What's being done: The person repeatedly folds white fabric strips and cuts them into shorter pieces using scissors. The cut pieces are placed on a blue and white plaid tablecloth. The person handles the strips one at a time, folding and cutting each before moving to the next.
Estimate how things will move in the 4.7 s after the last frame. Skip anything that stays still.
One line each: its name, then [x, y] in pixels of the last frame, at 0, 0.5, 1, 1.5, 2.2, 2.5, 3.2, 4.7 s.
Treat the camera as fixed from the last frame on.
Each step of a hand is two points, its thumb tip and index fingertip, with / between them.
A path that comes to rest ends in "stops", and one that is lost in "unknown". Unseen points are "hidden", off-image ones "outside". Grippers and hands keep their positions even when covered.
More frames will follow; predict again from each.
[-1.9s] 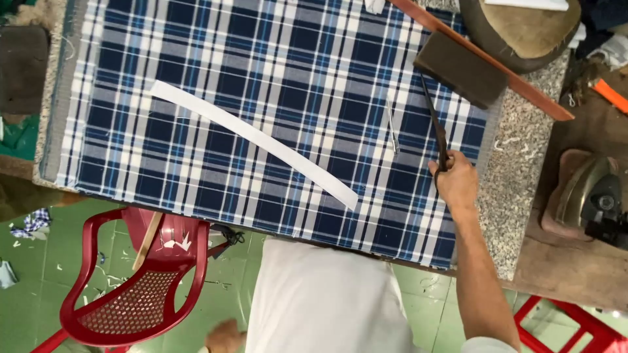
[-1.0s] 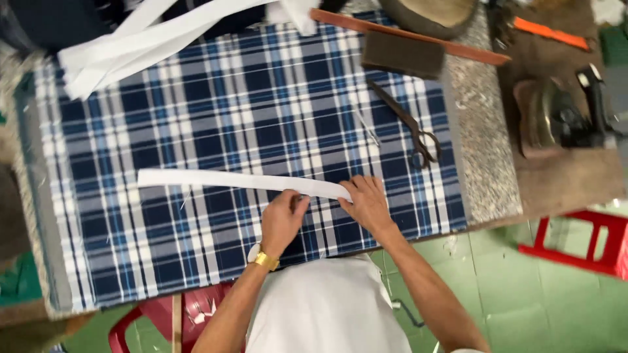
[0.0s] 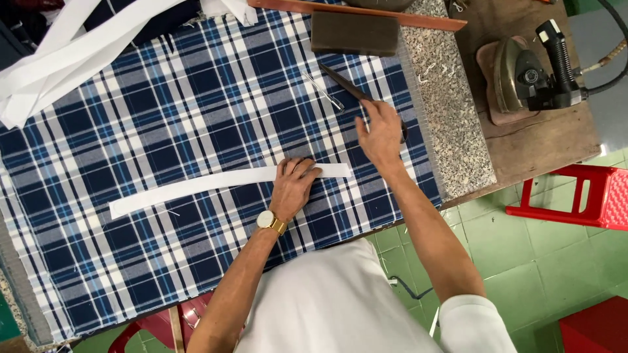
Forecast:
large dark tailor's scissors: [359, 95] [373, 109] [361, 212] [344, 237] [351, 219] [386, 153] [373, 112] [373, 112]
long white fabric strip: [231, 178] [230, 179] [227, 180] [225, 178] [221, 179] [219, 179] [180, 131] [187, 208]
shorter white fabric strip: [231, 178] [230, 179] [227, 180] [225, 178] [221, 179] [219, 179] [180, 131] [187, 208]
left hand: [312, 175]/[320, 171] [312, 175]/[325, 171] [309, 183]/[325, 170] [303, 180]/[323, 168] [309, 181]/[324, 171] [284, 175]/[292, 160] [191, 148]/[193, 142] [274, 195]/[276, 193]
right hand: [357, 117]/[362, 102] [380, 150]/[377, 127] [363, 237]/[359, 236] [342, 264]/[347, 251] [343, 235]/[342, 247] [376, 184]/[392, 174] [323, 157]/[316, 151] [348, 155]/[347, 140]

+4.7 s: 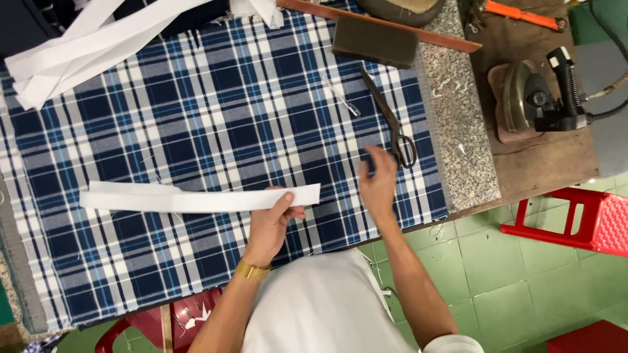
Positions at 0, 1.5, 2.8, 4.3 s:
large dark tailor's scissors: [391, 121] [312, 213] [387, 126] [388, 132]
long white fabric strip: [201, 202] [189, 220] [207, 204] [201, 274]
shorter white fabric strip: [201, 202] [189, 220] [207, 204] [201, 274]
left hand: [292, 194]/[293, 193] [263, 180]/[272, 164] [309, 198]/[317, 206] [294, 229]/[292, 209]
right hand: [363, 162]/[363, 148] [318, 253]/[309, 220] [378, 161]/[383, 145] [301, 209]/[293, 189]

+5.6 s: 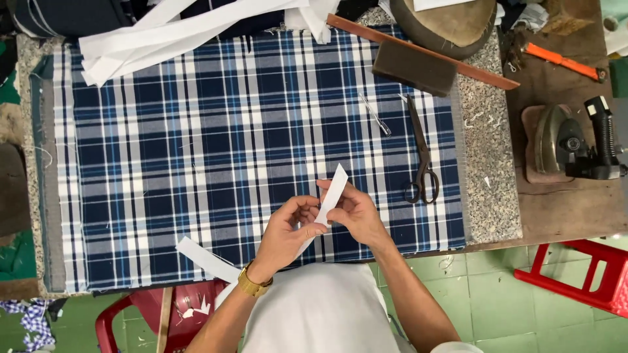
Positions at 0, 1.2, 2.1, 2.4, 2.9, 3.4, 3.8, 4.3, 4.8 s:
long white fabric strip: [316, 224] [323, 189] [325, 186] [325, 187] [322, 194] [312, 204] [311, 203] [317, 200] [276, 181]
shorter white fabric strip: [316, 224] [323, 189] [323, 213] [323, 224] [316, 236] [303, 245] [304, 244] [315, 224] [305, 233]
left hand: [328, 230]/[319, 203] [307, 211]/[310, 189] [312, 209]/[312, 214] [306, 211]/[312, 216] [298, 209]/[303, 216] [300, 203]/[301, 209] [296, 201]/[299, 208] [313, 210]/[308, 222] [270, 189]/[268, 193]
right hand: [324, 213]/[322, 182] [316, 202]/[309, 188] [330, 193]/[324, 182] [337, 190]/[328, 185] [331, 199]/[330, 206] [332, 210]/[334, 214] [335, 210]/[333, 211] [329, 208]/[324, 203] [364, 190]/[360, 186]

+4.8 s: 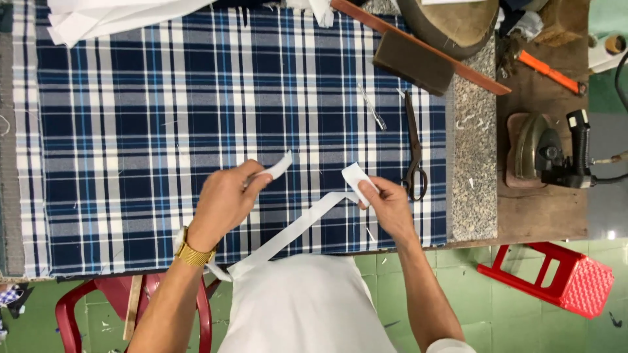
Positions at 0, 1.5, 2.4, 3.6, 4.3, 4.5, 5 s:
long white fabric strip: [275, 171] [164, 271] [192, 197] [234, 173] [259, 197] [187, 207] [198, 165]
shorter white fabric strip: [299, 226] [243, 152] [266, 140] stops
left hand: [268, 178]/[266, 183] [173, 123]/[181, 116] [301, 178]/[311, 173] [298, 187]/[304, 184] [301, 188]/[285, 174] [295, 183]/[288, 175] [206, 170]/[237, 162]
right hand: [362, 185]/[357, 181] [335, 114]/[324, 111] [344, 157]/[319, 156] [344, 190]/[330, 177] [335, 207]/[339, 185] [332, 203]/[330, 188] [344, 200]/[355, 179]

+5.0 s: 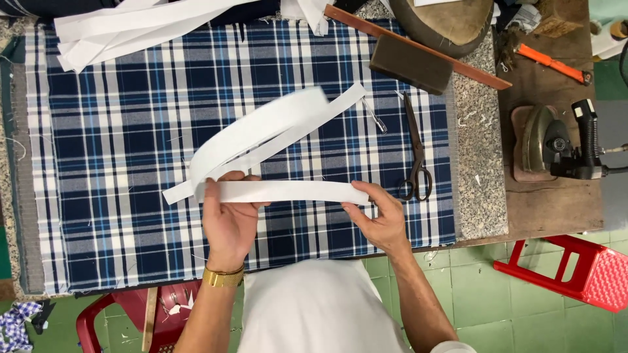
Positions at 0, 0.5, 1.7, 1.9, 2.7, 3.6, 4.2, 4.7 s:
long white fabric strip: [201, 178] [207, 199] [229, 215] [223, 213] [213, 207] [218, 191] [210, 180] [204, 156]
left hand: [209, 182]/[238, 173] [185, 189]/[223, 173] [318, 209]/[318, 194] [314, 205]/[316, 197] [313, 200]/[315, 193] [314, 198]/[317, 198] [308, 196]/[310, 199] [316, 193]/[316, 198]
right hand: [346, 204]/[354, 183] [342, 209]/[347, 193] [333, 209]/[333, 206] [332, 209]/[333, 200] [329, 204]/[323, 203] [322, 200]/[316, 201] [326, 198]/[321, 198] [320, 197]/[316, 198]

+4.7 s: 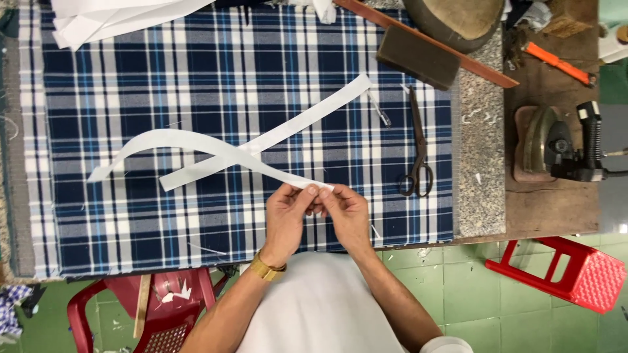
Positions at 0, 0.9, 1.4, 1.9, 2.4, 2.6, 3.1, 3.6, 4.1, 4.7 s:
large dark tailor's scissors: [420, 146] [418, 142] [419, 152] [338, 196] [309, 205] [307, 204] [306, 201] stops
long white fabric strip: [206, 143] [190, 171] [172, 206] [158, 163] [125, 188] [145, 172] [138, 193] [141, 199] [145, 185] [141, 186]
left hand: [320, 185]/[319, 190] [300, 185]/[303, 183] [297, 183]/[304, 175] [290, 165]/[294, 163] [288, 164]/[285, 170] [289, 166]/[283, 174] [288, 166]/[285, 172] [289, 166]/[287, 171] [288, 166]/[289, 168] [290, 167]/[294, 164]
right hand: [323, 190]/[318, 190] [411, 179]/[407, 164] [412, 190]/[423, 164] [359, 244]/[336, 206] [328, 254]/[314, 204] [325, 253]/[313, 202] [323, 250]/[314, 201] [322, 245]/[316, 201] stops

